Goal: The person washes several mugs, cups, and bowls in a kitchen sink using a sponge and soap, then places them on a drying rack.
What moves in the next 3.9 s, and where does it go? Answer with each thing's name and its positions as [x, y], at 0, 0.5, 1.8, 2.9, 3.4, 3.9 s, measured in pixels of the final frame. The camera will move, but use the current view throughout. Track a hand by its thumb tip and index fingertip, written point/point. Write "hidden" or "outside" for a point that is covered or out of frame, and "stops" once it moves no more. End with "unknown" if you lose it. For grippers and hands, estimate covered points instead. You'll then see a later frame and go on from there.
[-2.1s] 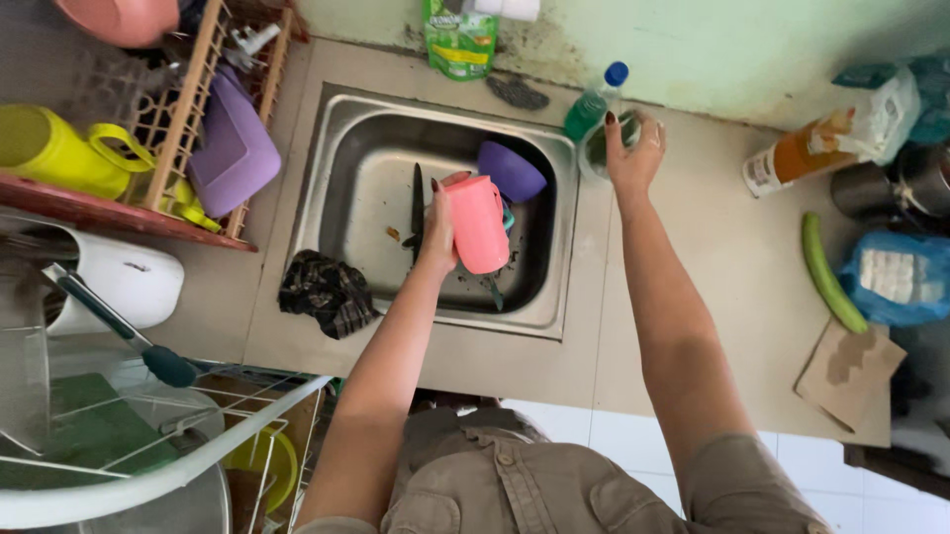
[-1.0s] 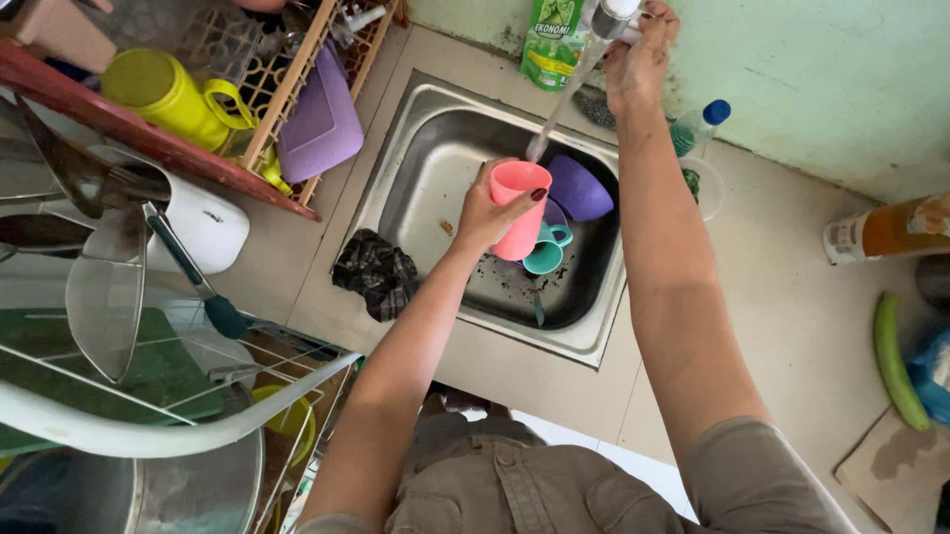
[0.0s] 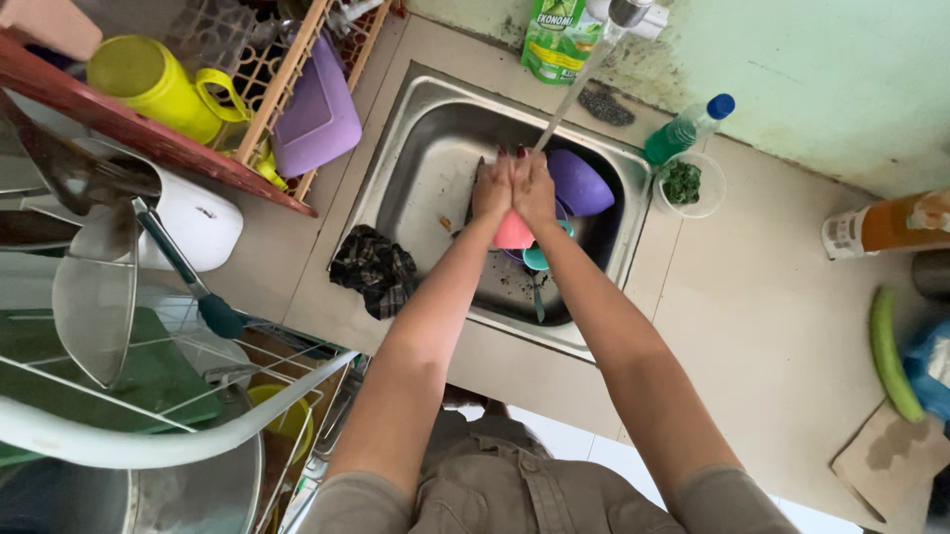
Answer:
pink plastic mug: [514, 225] [480, 184] [517, 179] [493, 199] [524, 199] [538, 198]
left hand: [504, 148]/[510, 168] [539, 198]/[526, 167] [489, 182]/[493, 178] [464, 176]/[467, 157] [497, 159]/[512, 156] [514, 159]/[524, 158]
right hand: [519, 155]/[525, 151] [477, 187]/[485, 162] [524, 152]/[530, 153] [498, 213]/[507, 158] [526, 212]/[535, 160] [543, 213]/[545, 159]

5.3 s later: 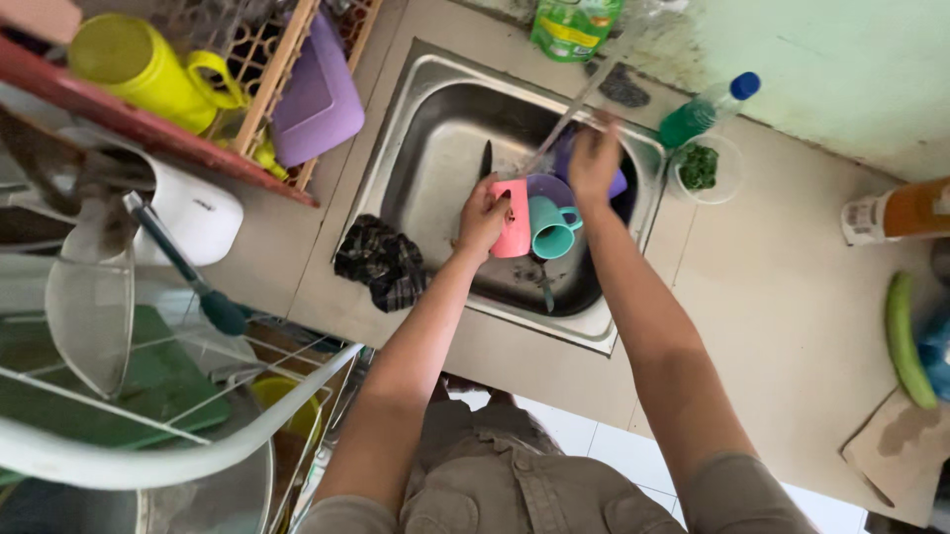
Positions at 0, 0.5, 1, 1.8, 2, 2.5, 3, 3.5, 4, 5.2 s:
pink plastic mug: [509, 218] [489, 189] [479, 197] stops
green scouring sponge: [698, 166] [693, 163] [690, 161] [574, 175] [556, 163] [582, 195] [579, 191] [628, 277] [614, 262] [537, 219]
left hand: [508, 199]/[498, 176] [492, 212]/[481, 174] [529, 168]/[566, 168] [578, 171]/[574, 150] [563, 165]/[560, 157] [591, 196]/[591, 176] [584, 204]/[577, 175] [619, 277]/[620, 250] [622, 269]/[615, 239] [557, 215]/[572, 189]
right hand: [588, 128]/[601, 112] outside [686, 174]/[697, 150] [599, 165]/[604, 167] [587, 162]/[588, 143] [551, 176]/[587, 126] [529, 222]/[542, 188] [541, 213]/[542, 172] [544, 199]/[548, 169] [520, 217]/[527, 201]

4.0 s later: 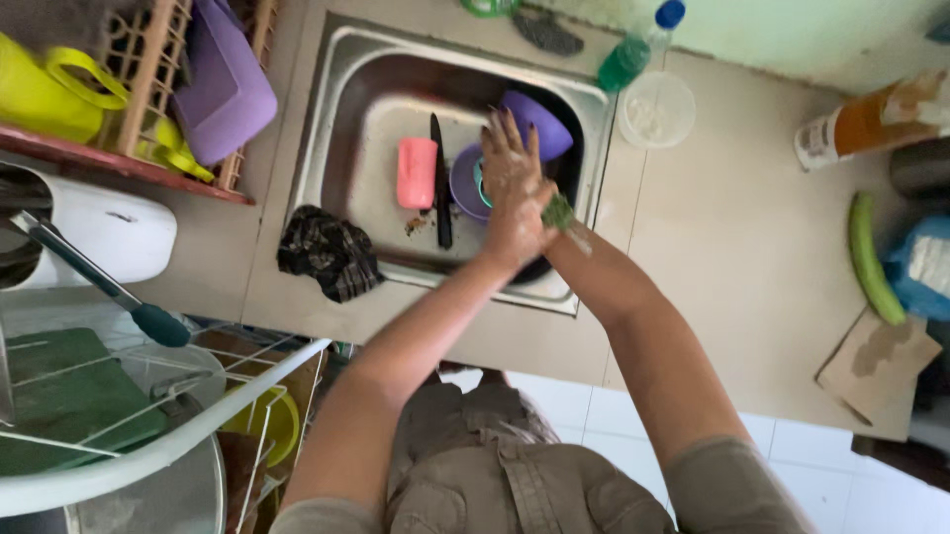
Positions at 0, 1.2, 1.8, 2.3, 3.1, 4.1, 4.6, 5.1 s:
pink plastic mug: [416, 172] [416, 172] [409, 156] [426, 145] [462, 184] [482, 188] [505, 183] [476, 168]
green scouring sponge: [558, 214] [465, 180] [501, 159] [462, 116] [462, 149] [487, 140] [531, 142] [514, 164]
left hand: [567, 220]/[555, 190] [507, 175]/[518, 145] [433, 187]/[391, 145] [430, 145]/[446, 127] [456, 130]/[481, 128] [480, 131]/[490, 129] [522, 157]/[501, 122] [503, 146]/[483, 131]
right hand: [489, 160]/[489, 127] [456, 179]/[460, 162] [509, 125]/[509, 128] [470, 95]/[473, 93] [494, 133]/[488, 100] [513, 151]/[515, 103] [562, 114]/[549, 118] [540, 149]/[543, 142]

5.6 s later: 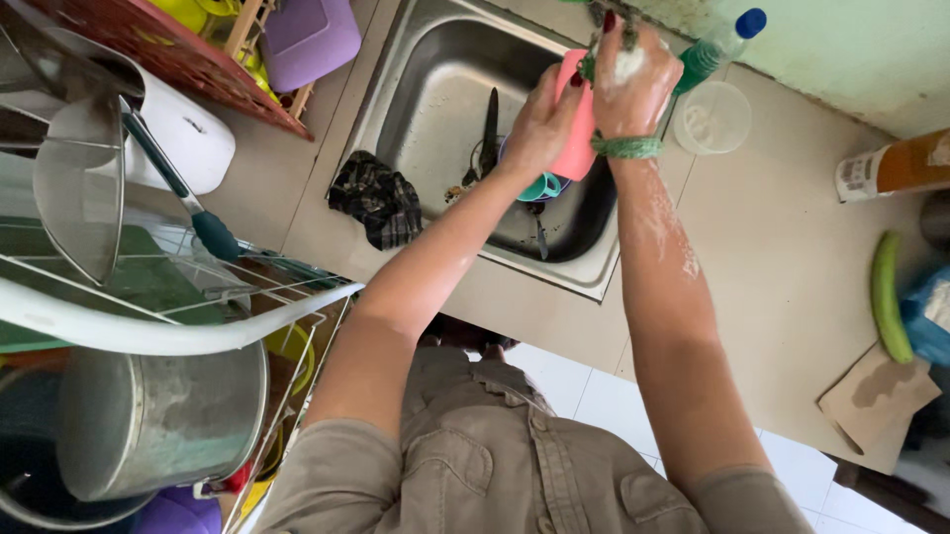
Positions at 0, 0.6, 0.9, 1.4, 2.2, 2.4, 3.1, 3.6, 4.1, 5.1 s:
pink plastic mug: [574, 119] [548, 112] [554, 123] [579, 121] [542, 134] [531, 139] [540, 128] [523, 112] [475, 151] [544, 127]
green scouring sponge: [597, 56] [530, 144] [606, 114] [719, 120] [724, 128] stops
left hand: [576, 90]/[575, 75] [519, 104]/[550, 110] [532, 91]/[575, 89] [552, 89]/[586, 87] [501, 101]/[543, 93] [496, 107]/[527, 102] [512, 87]/[546, 96] [514, 80]/[513, 89] [451, 117]/[462, 118] [555, 81]/[546, 96]
right hand: [614, 35]/[622, 34] [534, 144]/[535, 110] [608, 126]/[617, 100] [750, 119]/[721, 96] outside outside outside [565, 51]/[542, 65] [490, 59]/[491, 79] [578, 80]/[556, 103]

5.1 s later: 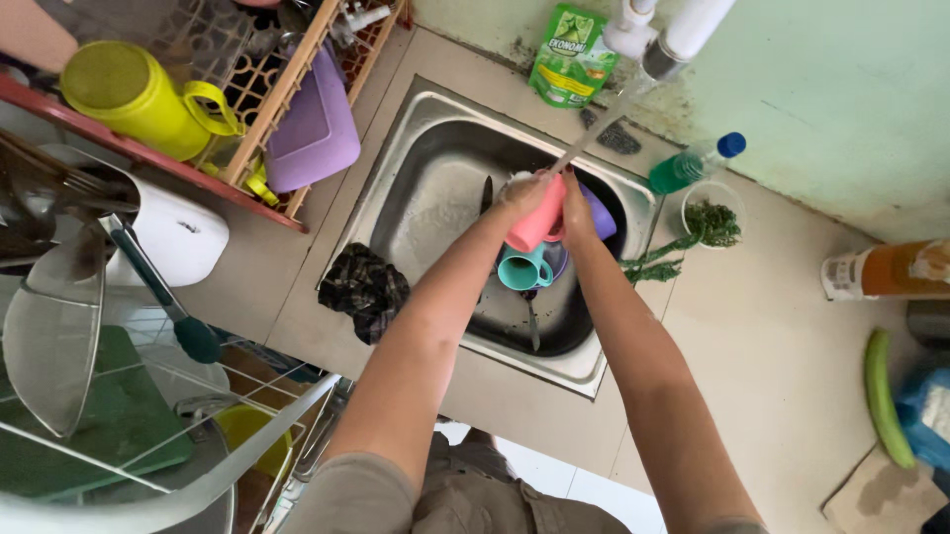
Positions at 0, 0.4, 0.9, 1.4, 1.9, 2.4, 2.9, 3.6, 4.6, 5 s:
pink plastic mug: [536, 212] [498, 239] [530, 212] [514, 193] [504, 227] [544, 193] [523, 198] [536, 223] [522, 223] [511, 236]
white faucet handle: [672, 73] [672, 73] [672, 73] [672, 73] [672, 73] [672, 73] [672, 73] [672, 73] [684, 48] [667, 60]
left hand: [547, 171]/[538, 182] [493, 183]/[502, 203] [513, 199]/[532, 176] [476, 182]/[492, 175] [494, 202]/[513, 206] [520, 180]/[530, 193] [501, 212]/[497, 199] [548, 245]/[532, 185] [533, 244]/[510, 186] [524, 236]/[495, 199]
right hand: [569, 171]/[547, 190] [513, 204]/[513, 217] [521, 232]/[553, 177] [520, 192]/[539, 158] [514, 184]/[511, 206] [570, 150]/[574, 181] [514, 209]/[529, 204] [594, 171]/[588, 160] [676, 44]/[691, 30] [673, 73]/[706, 62]

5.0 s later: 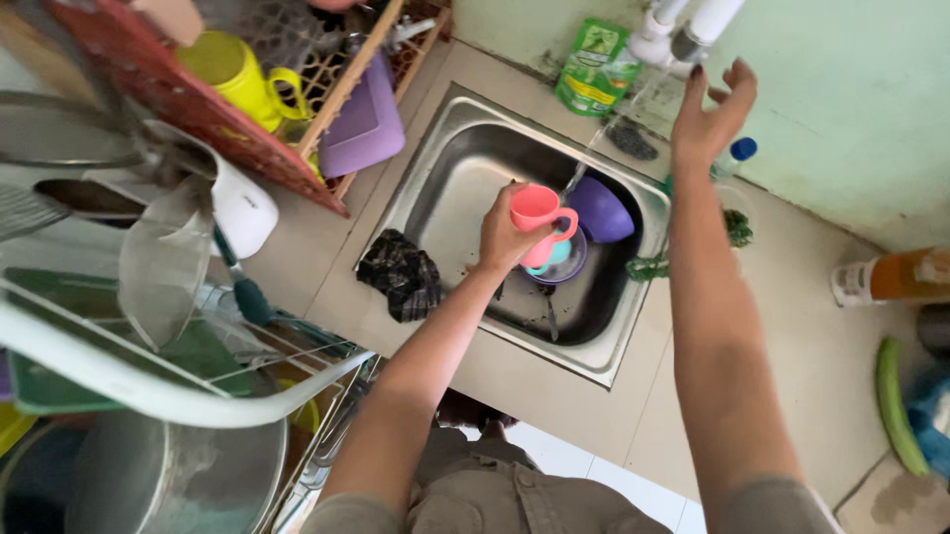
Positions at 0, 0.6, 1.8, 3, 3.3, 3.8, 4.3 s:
pink plastic mug: [537, 224] [527, 248] [592, 270] [503, 288] [502, 270] [14, 528] [23, 450]
left hand: [550, 224]/[524, 190] [507, 222]/[518, 232] [563, 326]/[564, 315] [407, 424]/[408, 410] [382, 448]/[382, 435] [342, 480]/[340, 471] [327, 484]/[323, 473]
right hand: [691, 80]/[721, 70] [522, 294]/[528, 238] [580, 240]/[604, 220] [510, 276]/[516, 262] [511, 264]/[536, 230] [23, 515]/outside [14, 462]/outside

